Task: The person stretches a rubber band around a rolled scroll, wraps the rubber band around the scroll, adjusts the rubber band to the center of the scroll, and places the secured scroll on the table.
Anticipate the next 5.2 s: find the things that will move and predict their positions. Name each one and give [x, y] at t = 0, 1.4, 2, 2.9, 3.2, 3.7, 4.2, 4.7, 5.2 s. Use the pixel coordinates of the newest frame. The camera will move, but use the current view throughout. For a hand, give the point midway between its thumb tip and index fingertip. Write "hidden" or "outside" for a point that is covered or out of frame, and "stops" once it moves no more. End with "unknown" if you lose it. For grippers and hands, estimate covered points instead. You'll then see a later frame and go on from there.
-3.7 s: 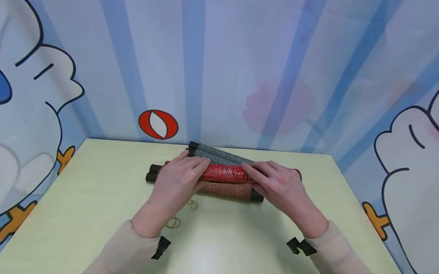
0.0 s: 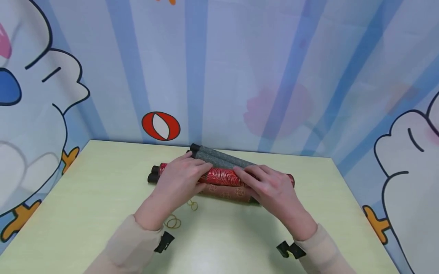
shiny red patterned scroll: [226, 177] [220, 177] [220, 178] [220, 178] [217, 177] [218, 177] [218, 175] [217, 172] [220, 171]
left hand: [209, 174] [201, 174] [206, 176] [207, 174] [204, 173] [203, 172] [206, 170] [209, 167] [211, 167]

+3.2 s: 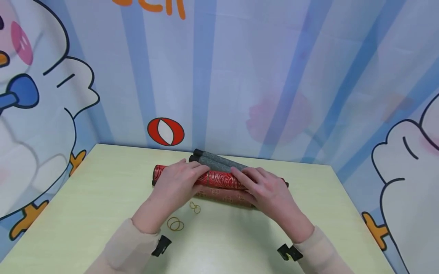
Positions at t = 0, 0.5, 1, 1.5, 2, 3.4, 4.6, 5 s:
left hand: [207, 176] [207, 174] [210, 173] [213, 170] [215, 170] [215, 170] [219, 176] [219, 180]
right hand: [234, 178] [239, 179] [240, 179] [241, 177] [245, 178] [239, 179] [243, 183] [246, 186]

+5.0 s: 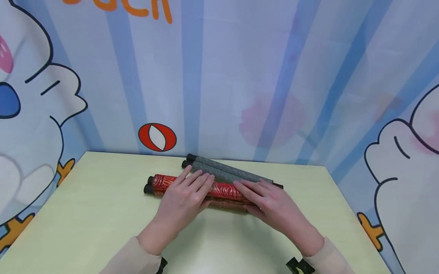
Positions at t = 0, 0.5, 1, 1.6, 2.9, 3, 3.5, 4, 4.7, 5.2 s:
shiny red patterned scroll: [217, 190] [220, 190] [216, 189] [212, 188] [206, 181] [208, 181] [223, 180] [241, 179] [283, 184] [301, 186]
left hand: [212, 185] [212, 186] [214, 186] [209, 185] [217, 182] [217, 182] [215, 182] [206, 189] [197, 196] [195, 198]
right hand: [239, 191] [240, 192] [236, 191] [236, 191] [233, 186] [234, 186] [243, 187] [257, 188] [288, 194] [305, 196]

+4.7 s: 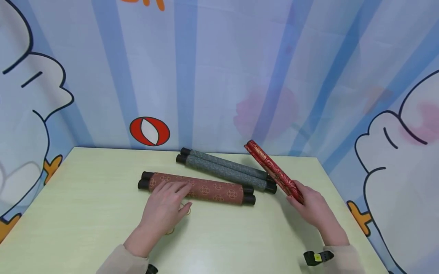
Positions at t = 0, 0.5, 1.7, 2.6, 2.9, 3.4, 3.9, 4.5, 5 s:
shiny red patterned scroll: [280, 177] [297, 179] [295, 190] stops
left hand: [193, 190] [191, 192] [190, 195] [175, 195] [179, 198] [184, 202] [183, 203] [182, 202] [191, 194]
right hand: [282, 186] [298, 188] [295, 192] [281, 185] [270, 188] [258, 193] [249, 196] [245, 199] [237, 197]

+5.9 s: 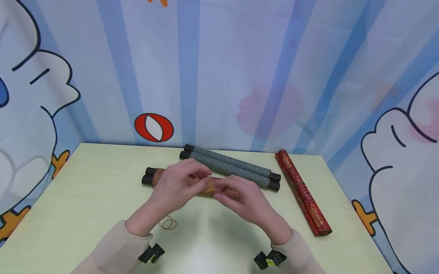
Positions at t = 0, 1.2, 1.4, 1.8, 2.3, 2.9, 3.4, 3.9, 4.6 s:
yellow rubber band: [210, 187] [214, 183] [216, 183] [216, 183] [215, 182] [214, 185] [215, 181] [211, 174] [205, 169]
left hand: [210, 175] [210, 178] [209, 180] [206, 181] [205, 179] [211, 182] [216, 177] [216, 170] [214, 162]
right hand: [214, 187] [221, 182] [221, 181] [223, 180] [223, 181] [220, 183] [218, 183] [224, 187] [226, 186]

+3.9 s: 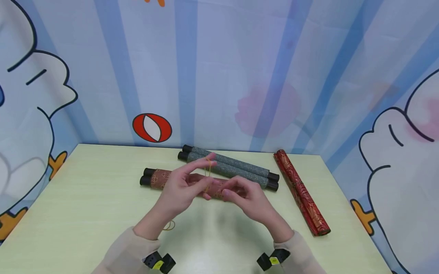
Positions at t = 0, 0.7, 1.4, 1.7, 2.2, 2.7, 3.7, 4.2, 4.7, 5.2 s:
gray scroll with black ends: [228, 167] [228, 167] [228, 167] [228, 167] [228, 167] [227, 166] [229, 165] [230, 160] [234, 164] [236, 169]
yellow rubber band: [209, 174] [203, 169] [199, 168] [202, 170] [203, 173] [201, 174] [188, 172] [177, 168] [171, 166] [171, 166]
left hand: [214, 170] [212, 162] [210, 164] [211, 166] [212, 168] [210, 170] [201, 168] [188, 163] [181, 159] [182, 160]
right hand: [222, 187] [225, 186] [235, 173] [232, 164] [222, 158] [219, 161] [222, 161] [226, 157] [234, 162] [239, 166]

